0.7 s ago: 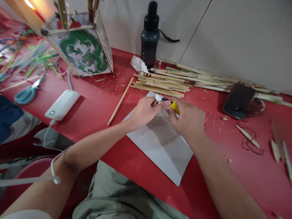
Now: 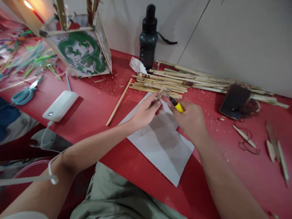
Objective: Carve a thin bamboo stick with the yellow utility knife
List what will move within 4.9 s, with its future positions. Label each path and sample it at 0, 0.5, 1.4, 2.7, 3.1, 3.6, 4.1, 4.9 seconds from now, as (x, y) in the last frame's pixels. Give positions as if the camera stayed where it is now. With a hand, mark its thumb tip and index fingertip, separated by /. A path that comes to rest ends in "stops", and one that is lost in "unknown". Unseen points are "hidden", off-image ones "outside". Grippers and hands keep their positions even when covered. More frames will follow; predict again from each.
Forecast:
yellow utility knife: (178, 106) (175, 108) (160, 108) (175, 136) (169, 119) (187, 124) (175, 122) (181, 121)
short thin bamboo stick: (160, 95) (165, 97) (146, 105) (156, 146) (154, 134) (168, 104) (166, 109) (161, 122)
left hand: (161, 101)/(164, 101) (167, 102)/(161, 111) (150, 109)/(145, 117) (160, 148)/(147, 162) (154, 138)/(143, 152) (169, 107)/(165, 112) (163, 111)/(165, 115) (167, 121)/(162, 123)
right hand: (169, 104)/(175, 112) (171, 109)/(172, 114) (164, 110)/(161, 109) (173, 135)/(173, 137) (170, 119)/(170, 119) (181, 121)/(180, 126) (169, 120)/(172, 121) (175, 117)/(178, 123)

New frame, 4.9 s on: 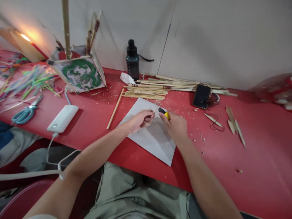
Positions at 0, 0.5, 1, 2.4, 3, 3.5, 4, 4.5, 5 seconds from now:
yellow utility knife: (166, 114) (163, 114) (161, 115) (159, 116) (159, 115) (159, 116) (160, 115) stops
short thin bamboo stick: (150, 116) (149, 110) (149, 112) (149, 111) (148, 110) (149, 111) (148, 111) (148, 112) (147, 109)
right hand: (160, 111)/(164, 117) (158, 113)/(163, 119) (157, 114)/(161, 120) (155, 116)/(158, 118) (155, 115)/(159, 118) (155, 116)/(158, 120) (155, 115)/(159, 118) (155, 116)/(158, 119) (157, 115)/(160, 118)

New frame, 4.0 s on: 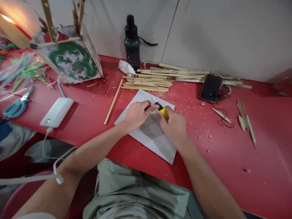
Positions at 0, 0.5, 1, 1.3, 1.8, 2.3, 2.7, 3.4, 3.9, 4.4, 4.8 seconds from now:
yellow utility knife: (163, 111) (162, 111) (164, 110) (160, 112) (168, 107) (166, 108) (167, 108) (162, 112) (162, 112) (192, 101) (169, 107)
short thin bamboo stick: (150, 106) (150, 107) (149, 104) (149, 105) (154, 102) (152, 102) (152, 103) (156, 103) stops
left hand: (158, 104)/(149, 112) (158, 105)/(149, 112) (157, 103)/(147, 109) (159, 104)/(151, 110) (153, 110)/(156, 110) (151, 105)/(157, 108) (151, 102)/(159, 107) (154, 108)/(151, 114) (152, 108)/(150, 112) (155, 105)/(151, 114) (154, 100)/(155, 111)
right hand: (157, 110)/(162, 113) (158, 111)/(161, 115) (159, 110)/(163, 113) (156, 113)/(160, 116) (162, 108)/(166, 114) (161, 108)/(164, 113) (162, 107)/(164, 112) (157, 111)/(160, 115) (157, 111)/(162, 115) (183, 100)/(184, 109) (164, 106)/(166, 111)

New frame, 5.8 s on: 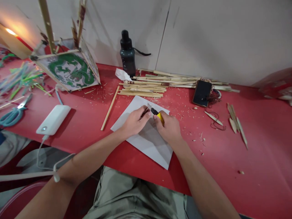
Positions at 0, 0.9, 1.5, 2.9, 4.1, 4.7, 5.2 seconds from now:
left hand: (151, 112)/(148, 117) (154, 113)/(145, 114) (154, 114)/(145, 114) (153, 113)/(147, 116) (153, 110)/(145, 117) (151, 109)/(147, 115) (149, 108)/(149, 109)

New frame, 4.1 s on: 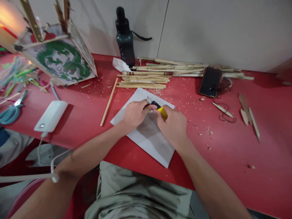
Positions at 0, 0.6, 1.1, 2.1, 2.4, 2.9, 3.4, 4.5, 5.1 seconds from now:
yellow utility knife: (161, 110) (166, 106) (164, 107) (160, 109) stops
short thin bamboo stick: (147, 106) (151, 101) (150, 100) (148, 105) (148, 107) (148, 107) (147, 107) stops
left hand: (155, 103)/(147, 111) (153, 101)/(148, 108) (151, 100)/(151, 102) (151, 104)/(149, 109) (157, 106)/(151, 110) (158, 108)/(149, 113) (159, 109)/(148, 113) (157, 106)/(146, 110) (157, 107)/(147, 109)

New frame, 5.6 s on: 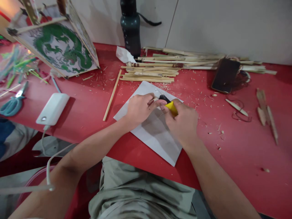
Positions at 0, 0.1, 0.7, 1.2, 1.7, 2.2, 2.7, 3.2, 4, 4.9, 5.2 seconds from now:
yellow utility knife: (169, 105) (169, 105) (168, 107) (169, 105) (169, 107) (169, 110) (172, 106) (170, 108) (170, 109) (178, 101) (178, 102)
short thin bamboo stick: (153, 100) (153, 100) (153, 102) (153, 99) (155, 102) (153, 106) (155, 103) (154, 102) (153, 106) (157, 99) (156, 95)
left hand: (165, 99)/(151, 106) (166, 100)/(151, 105) (166, 102)/(151, 104) (165, 98)/(150, 106) (167, 105)/(153, 108) (165, 110)/(155, 108) (167, 104)/(153, 108) (167, 107)/(154, 101) (167, 107)/(156, 106) (160, 98)/(156, 102) (159, 95)/(155, 99)
right hand: (162, 105)/(167, 109) (162, 105)/(167, 111) (161, 107)/(167, 114) (162, 104)/(168, 109) (161, 108)/(171, 116) (160, 112)/(170, 117) (163, 107)/(169, 110) (160, 109)/(172, 116) (160, 111)/(172, 117) (169, 102)/(175, 108) (169, 102)/(176, 110)

